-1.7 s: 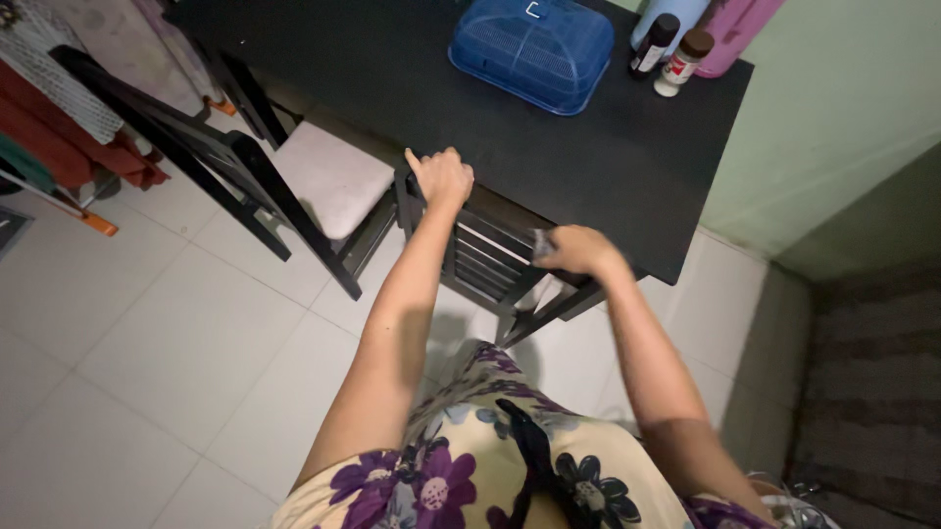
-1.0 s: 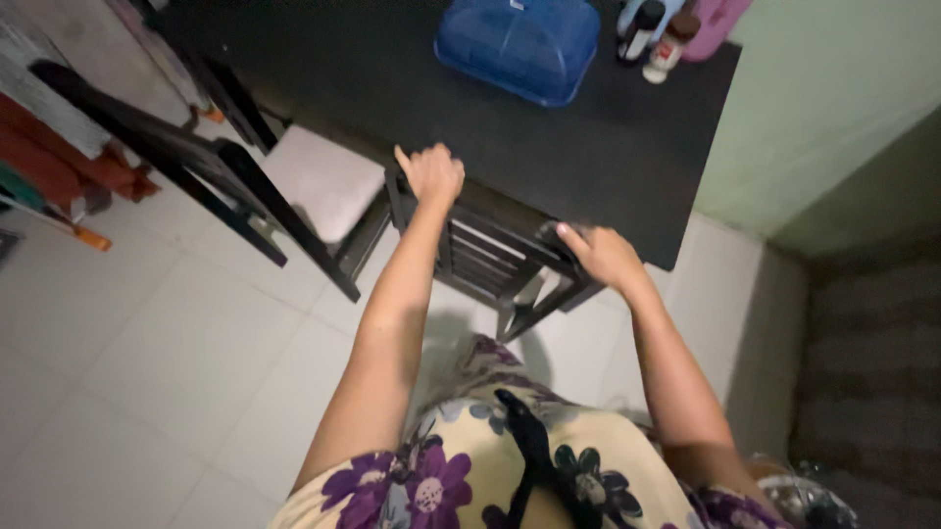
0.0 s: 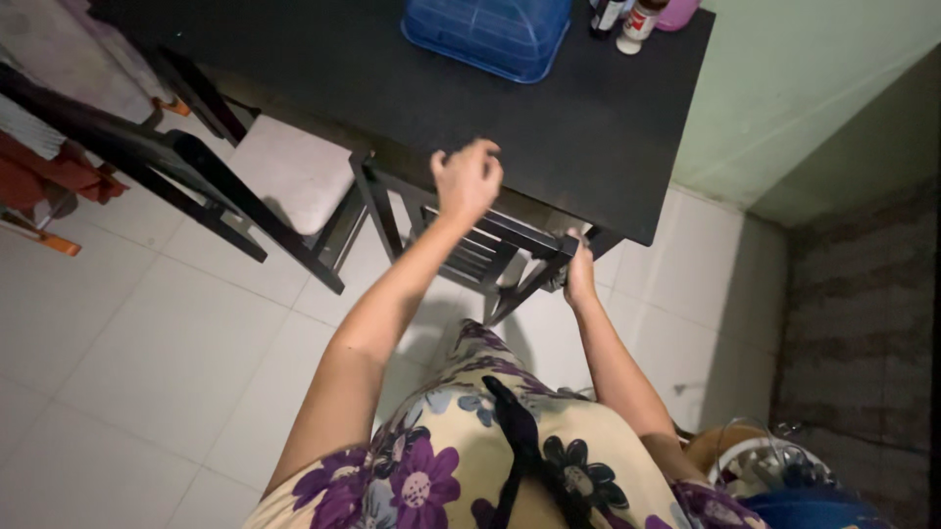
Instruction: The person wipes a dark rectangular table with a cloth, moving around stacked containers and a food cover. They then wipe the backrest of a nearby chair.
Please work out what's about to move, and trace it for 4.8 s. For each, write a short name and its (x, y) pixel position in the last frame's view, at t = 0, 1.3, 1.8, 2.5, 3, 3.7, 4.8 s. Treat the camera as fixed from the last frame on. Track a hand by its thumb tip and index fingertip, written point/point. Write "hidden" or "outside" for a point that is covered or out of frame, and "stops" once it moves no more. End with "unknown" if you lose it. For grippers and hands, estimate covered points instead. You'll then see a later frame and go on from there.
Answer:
grey cleaning cloth: (563, 264) (534, 255) (547, 259) (545, 244) (516, 225) (449, 223) (452, 243)
left hand: (493, 162)/(492, 152) (507, 192)/(501, 183) (511, 203)/(504, 188) (515, 201)/(506, 188) (456, 149)/(459, 138) (365, 134)/(377, 122) (277, 113)/(288, 107)
right hand: (580, 230)/(565, 233) (548, 250)/(557, 212) (556, 262)/(563, 236) (558, 240)/(566, 222) (457, 203)/(466, 183) (390, 204)/(395, 176) (430, 215)/(441, 215)

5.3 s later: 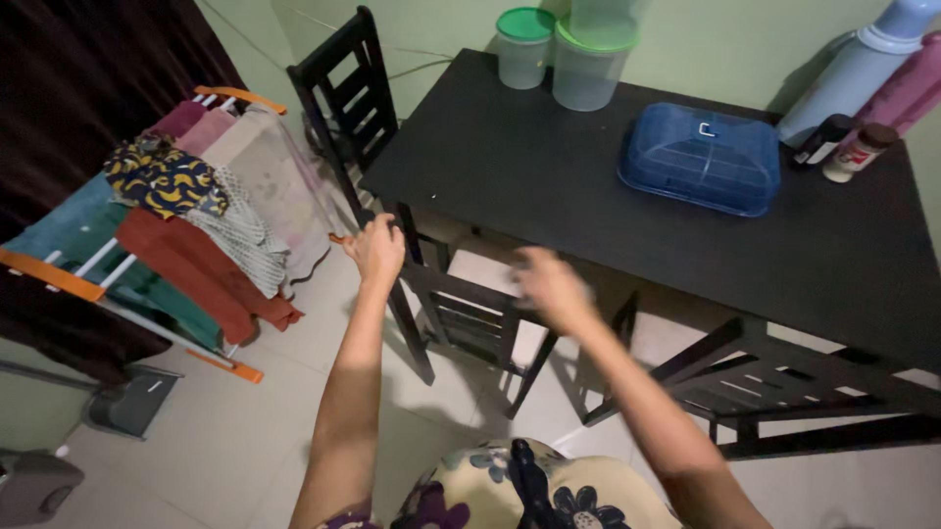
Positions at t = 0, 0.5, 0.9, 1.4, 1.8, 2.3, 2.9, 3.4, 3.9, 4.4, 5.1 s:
grey cleaning cloth: (532, 282) (537, 297) (458, 271) (460, 276) (453, 266) (486, 284) (514, 296) (521, 304) (520, 322) (524, 312) (524, 308)
left hand: (395, 231)/(391, 221) (383, 230)/(382, 218) (384, 232)/(382, 219) (385, 229)/(383, 218) (385, 229)/(383, 220) (441, 228)/(431, 203) (448, 225)/(442, 218) stops
right hand: (525, 280)/(523, 257) (478, 277)/(483, 254) (421, 267)/(433, 252) (414, 273)/(428, 252) (431, 275)/(448, 260) (451, 288)/(464, 271) (485, 294)/(493, 286) (508, 312)/(514, 298) (528, 306)/(532, 291) (525, 297)/(527, 283) (524, 298)/(530, 281)

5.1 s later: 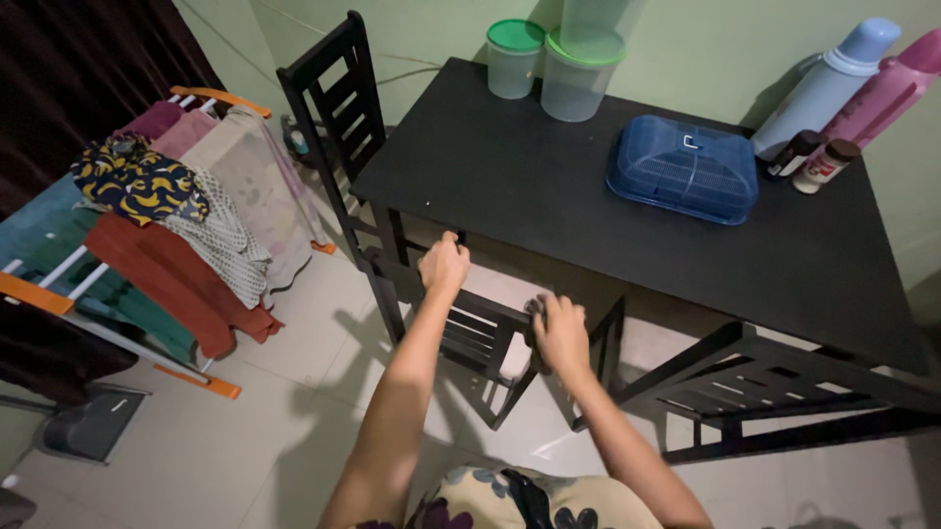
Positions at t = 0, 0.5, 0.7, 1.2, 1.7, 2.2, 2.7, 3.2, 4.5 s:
grey cleaning cloth: (538, 326) (545, 333) (556, 318) (561, 330) (564, 344) (547, 361) (556, 355) (561, 339) (564, 343)
left hand: (460, 245)/(453, 237) (469, 262)/(461, 256) (470, 253)/(462, 249) (466, 247)/(464, 242) (464, 251)/(463, 245) (514, 279)/(511, 271) stops
right hand: (538, 316)/(543, 299) (546, 307)/(548, 294) (538, 295)/(530, 287) (564, 304)/(555, 292) (579, 322)/(583, 302) (567, 319)/(566, 308) (575, 323)/(574, 305) (575, 320)/(583, 299) (577, 330)/(599, 300)

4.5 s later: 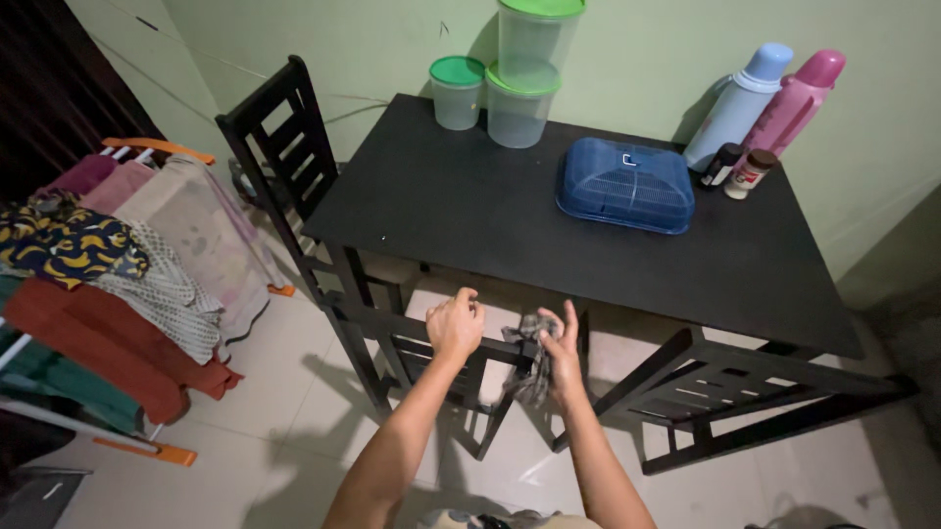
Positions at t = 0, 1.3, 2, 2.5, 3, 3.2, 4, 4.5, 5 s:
grey cleaning cloth: (532, 356) (522, 374) (533, 364) (529, 373) (509, 389) (520, 383) (510, 397) (518, 393) (522, 377)
left hand: (478, 305)/(474, 297) (480, 304)/(475, 297) (479, 326)/(470, 321) (483, 327)/(467, 324) (481, 318)/(473, 314) (482, 321)/(472, 318) (482, 313)/(470, 302) stops
right hand: (543, 341)/(561, 310) (548, 331)/(530, 326) (554, 336)/(536, 328) (543, 341)/(537, 327) (529, 340)/(519, 334) (536, 344)/(526, 335) (521, 351)/(512, 346) (527, 353)/(520, 343) (535, 348)/(530, 332)

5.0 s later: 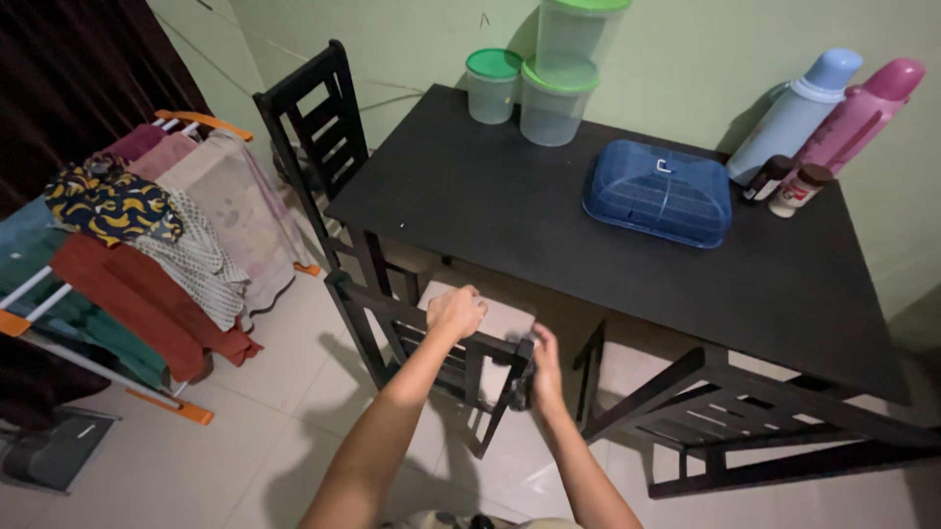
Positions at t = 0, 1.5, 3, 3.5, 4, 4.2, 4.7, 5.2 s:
grey cleaning cloth: (520, 373) (519, 383) (517, 390) (532, 371) (532, 353) (520, 391) (522, 380) (531, 363)
right hand: (536, 345)/(534, 329) (539, 342)/(538, 327) (530, 346)/(525, 332) (542, 335)/(536, 323) (552, 334)/(545, 323) (538, 338)/(531, 333) (539, 336)/(531, 328) (544, 344)/(540, 325)

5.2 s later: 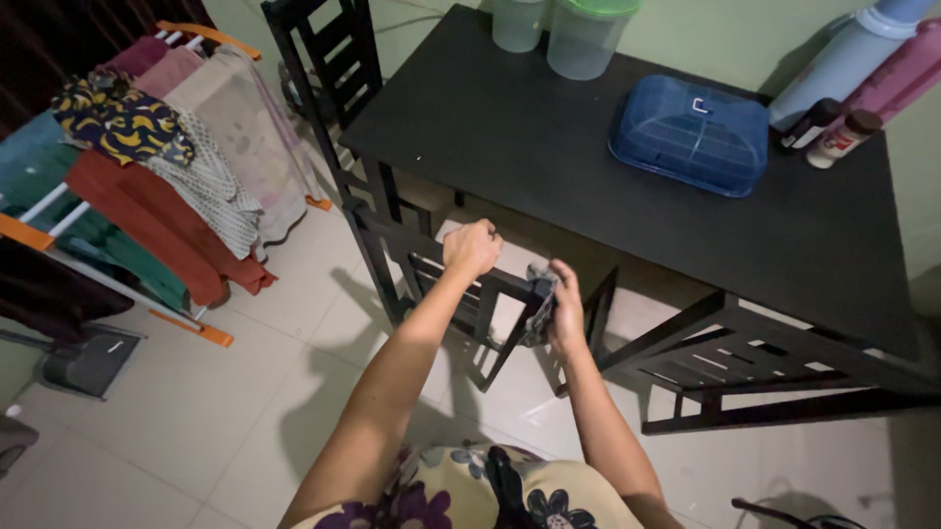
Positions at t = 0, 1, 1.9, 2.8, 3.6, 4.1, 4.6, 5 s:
left hand: (498, 235)/(491, 232) (500, 235)/(492, 230) (500, 233)/(493, 230) (495, 235)/(487, 229) (497, 233)/(467, 190) (500, 238)/(468, 195) stops
right hand: (553, 284)/(551, 266) (562, 276)/(562, 260) (563, 269)/(561, 250) (553, 289)/(558, 271) (552, 281)/(549, 266) (561, 282)/(549, 269) stops

